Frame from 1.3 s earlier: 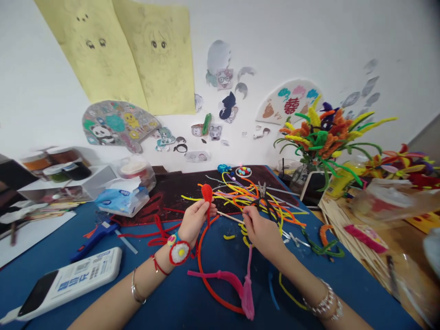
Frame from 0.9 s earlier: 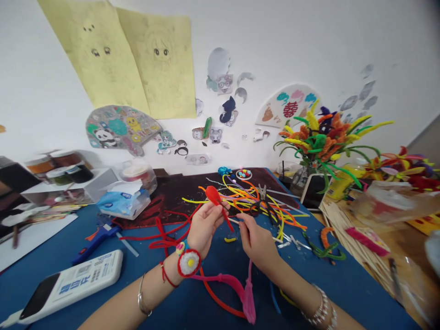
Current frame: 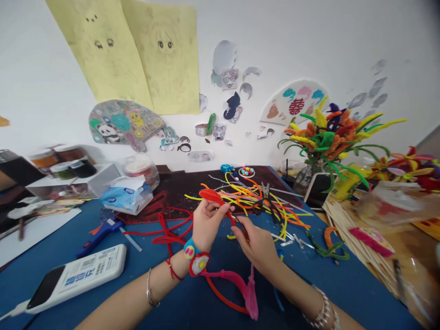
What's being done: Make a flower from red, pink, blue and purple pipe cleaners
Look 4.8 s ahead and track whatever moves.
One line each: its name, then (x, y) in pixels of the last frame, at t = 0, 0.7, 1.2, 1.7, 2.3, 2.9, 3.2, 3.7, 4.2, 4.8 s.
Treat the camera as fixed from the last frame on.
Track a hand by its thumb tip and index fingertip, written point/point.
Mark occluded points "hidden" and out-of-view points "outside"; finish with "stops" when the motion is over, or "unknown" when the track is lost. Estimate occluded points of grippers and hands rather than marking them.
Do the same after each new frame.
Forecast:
red pipe cleaner petal: (212, 197) (212, 202) (211, 196) (198, 180) (223, 208) (226, 208) (226, 206) (226, 206) (229, 204) (223, 207)
thin dark green wire stem: (237, 221) (243, 228) (246, 229) (234, 255) (241, 273) (250, 267) (253, 274) (252, 275) (245, 282) (250, 284)
left hand: (230, 203)/(222, 204) (232, 206)/(228, 208) (230, 202)/(226, 207) (212, 187)/(210, 188) (243, 224)/(238, 232) (238, 221)/(243, 221) (237, 219)/(243, 225) (236, 219)/(238, 228) (236, 221)/(237, 231) (234, 219)/(237, 220)
right hand: (235, 227)/(235, 221) (239, 225)/(237, 232) (242, 225)/(238, 229) (236, 270)/(230, 283) (236, 239)/(226, 252) (241, 237)/(242, 253) (239, 239)/(243, 256) (240, 237)/(240, 255) (237, 242)/(236, 257) (238, 236)/(239, 252)

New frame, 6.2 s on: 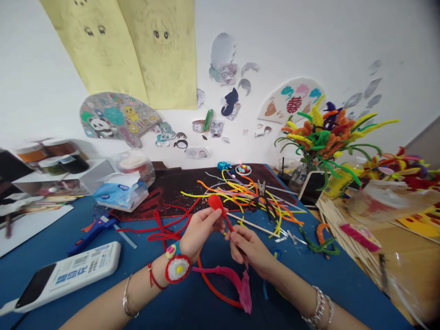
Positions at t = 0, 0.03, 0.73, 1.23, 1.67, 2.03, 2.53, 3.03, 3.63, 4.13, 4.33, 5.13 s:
red pipe cleaner petal: (216, 203) (216, 203) (217, 206) (218, 211) (221, 214) (217, 212) (216, 212) (214, 217) (216, 228) (215, 228) (215, 230) (218, 231)
thin dark green wire stem: (245, 263) (245, 263) (246, 252) (243, 256) (235, 276) (233, 277) (233, 281) (241, 281) (246, 276) (251, 264) (251, 263) (255, 267)
left hand: (225, 210)/(227, 216) (224, 209)/(226, 217) (229, 213)/(223, 223) (235, 223)/(226, 226) (236, 227)/(227, 232) (231, 223)/(222, 229) (231, 222)/(224, 228) (211, 219)/(220, 201) (222, 236)/(228, 228) (220, 236)/(224, 228) stops
right hand: (229, 232)/(227, 240) (229, 232)/(226, 239) (236, 229)/(235, 239) (233, 235)/(238, 251) (228, 239)/(225, 253) (225, 241)/(225, 256) (224, 243)/(227, 256) (230, 243)/(233, 258) (228, 251)/(234, 265) (231, 244)/(237, 258) (231, 245)/(236, 259) (233, 239)/(236, 253)

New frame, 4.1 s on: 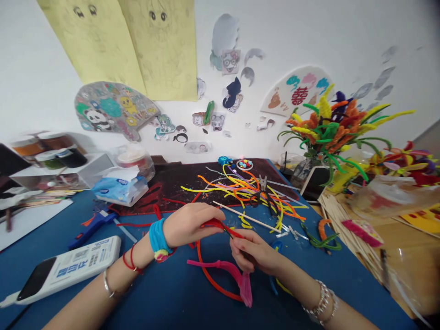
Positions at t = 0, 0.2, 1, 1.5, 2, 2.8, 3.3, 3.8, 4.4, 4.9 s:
red pipe cleaner petal: (216, 224) (216, 225) (219, 226) (219, 221) (215, 223) (218, 230) (218, 236) (228, 235) (230, 235) (223, 239)
thin dark green wire stem: (252, 260) (253, 259) (257, 263) (264, 265) (266, 268) (271, 273) (279, 276) (280, 276) (354, 280) (385, 320)
left hand: (221, 232)/(226, 223) (220, 233)/(225, 226) (220, 231)/(223, 225) (221, 226)/(221, 220) (218, 228)/(216, 223) (223, 237)/(224, 227) (222, 241)/(223, 236) (228, 239)/(218, 239) (226, 238)/(227, 236) (219, 252)/(221, 244)
right hand: (233, 240)/(238, 253) (233, 241)/(238, 254) (235, 235)/(237, 249) (235, 230)/(222, 222) (235, 235)/(222, 226) (235, 245)/(228, 236) (234, 237)/(235, 242) (234, 229)/(237, 238) (242, 268)/(236, 249) (236, 236)/(230, 237)

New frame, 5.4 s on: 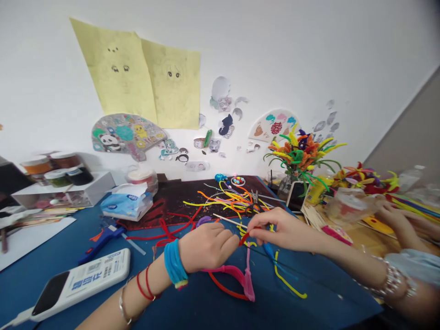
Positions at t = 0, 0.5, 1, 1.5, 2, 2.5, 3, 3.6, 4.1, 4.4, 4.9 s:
red pipe cleaner petal: (243, 239) (242, 235) (237, 231) (245, 251) (246, 249) (242, 238) (244, 249) (246, 252) (242, 243) (241, 236) (237, 238)
thin dark green wire stem: (302, 272) (334, 265) (329, 236) (311, 300) (313, 289) (325, 260) (341, 292) (315, 290) (337, 273) (310, 247) (332, 244)
left hand: (237, 244)/(234, 245) (235, 238)/(232, 243) (235, 235)/(236, 232) (237, 249)/(241, 249) (242, 256)/(234, 258) (237, 241)/(238, 242) (240, 256)/(242, 249) (238, 260)/(241, 257) (237, 246)/(237, 250) (237, 240)/(236, 241) (239, 243)/(239, 238)
right hand: (250, 233)/(251, 239) (255, 243)/(247, 242) (254, 249)/(242, 242) (259, 255)/(247, 254) (254, 243)/(252, 249) (257, 258)/(247, 249) (263, 261)/(246, 256) (256, 250)/(253, 257) (251, 242)/(248, 247) (261, 258)/(246, 250) (254, 243)/(251, 241)

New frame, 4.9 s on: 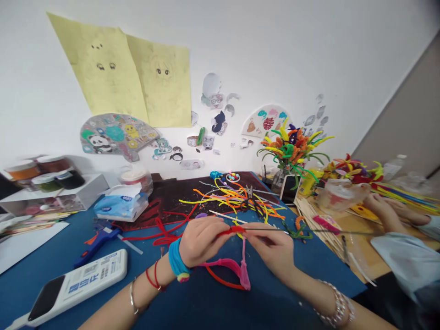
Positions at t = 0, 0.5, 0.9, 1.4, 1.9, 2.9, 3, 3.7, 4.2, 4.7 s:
red pipe cleaner petal: (230, 231) (234, 237) (231, 252) (227, 228) (229, 232) (236, 251) (233, 240) (233, 240) (230, 232) (229, 234)
thin dark green wire stem: (316, 230) (290, 160) (249, 156) (258, 158) (264, 181) (264, 167) (264, 165) (254, 166) (260, 158) (296, 150)
left hand: (231, 235)/(232, 231) (245, 241)/(239, 246) (243, 237)/(238, 250) (243, 228)/(239, 235) (244, 229)/(239, 239) (251, 238)/(246, 249) (249, 236)/(245, 245) (249, 235)/(243, 247) (242, 230)/(239, 233) (244, 231)/(238, 235)
right hand: (246, 235)/(243, 233) (248, 233)/(249, 230) (244, 224)/(240, 224) (239, 221)/(236, 216) (241, 220)/(241, 226) (249, 226)/(245, 222) (247, 225)/(247, 224) (245, 223)/(245, 225) (244, 224)/(241, 222) (242, 221)/(239, 227)

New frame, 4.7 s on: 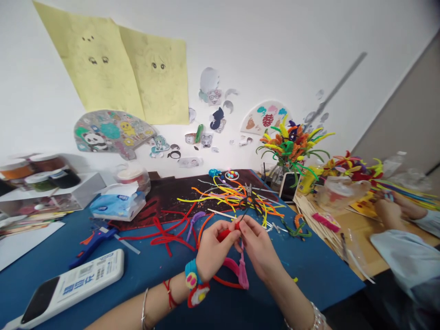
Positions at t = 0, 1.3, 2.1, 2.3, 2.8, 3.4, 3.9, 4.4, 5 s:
red pipe cleaner petal: (226, 234) (233, 226) (224, 238) (223, 229) (202, 202) (202, 191) (205, 198) (211, 199) (216, 208)
thin dark green wire stem: (296, 147) (330, 203) (327, 209) (288, 248) (236, 253) (233, 251) (237, 251) (239, 268) (259, 267)
left hand: (242, 231)/(236, 235) (232, 232)/(226, 235) (235, 245)/(228, 254) (225, 233)/(221, 234) (209, 210)/(206, 185) (210, 200)/(210, 212) (215, 205)/(214, 221) (226, 219)/(225, 230) (209, 215)/(222, 204)
right hand: (240, 221)/(237, 227) (240, 225)/(236, 225) (257, 237)/(241, 236) (267, 215)/(246, 240) (236, 253)/(227, 252) (225, 246)/(221, 237) (223, 233)/(218, 223) (232, 232)/(230, 223) (235, 225)/(229, 221)

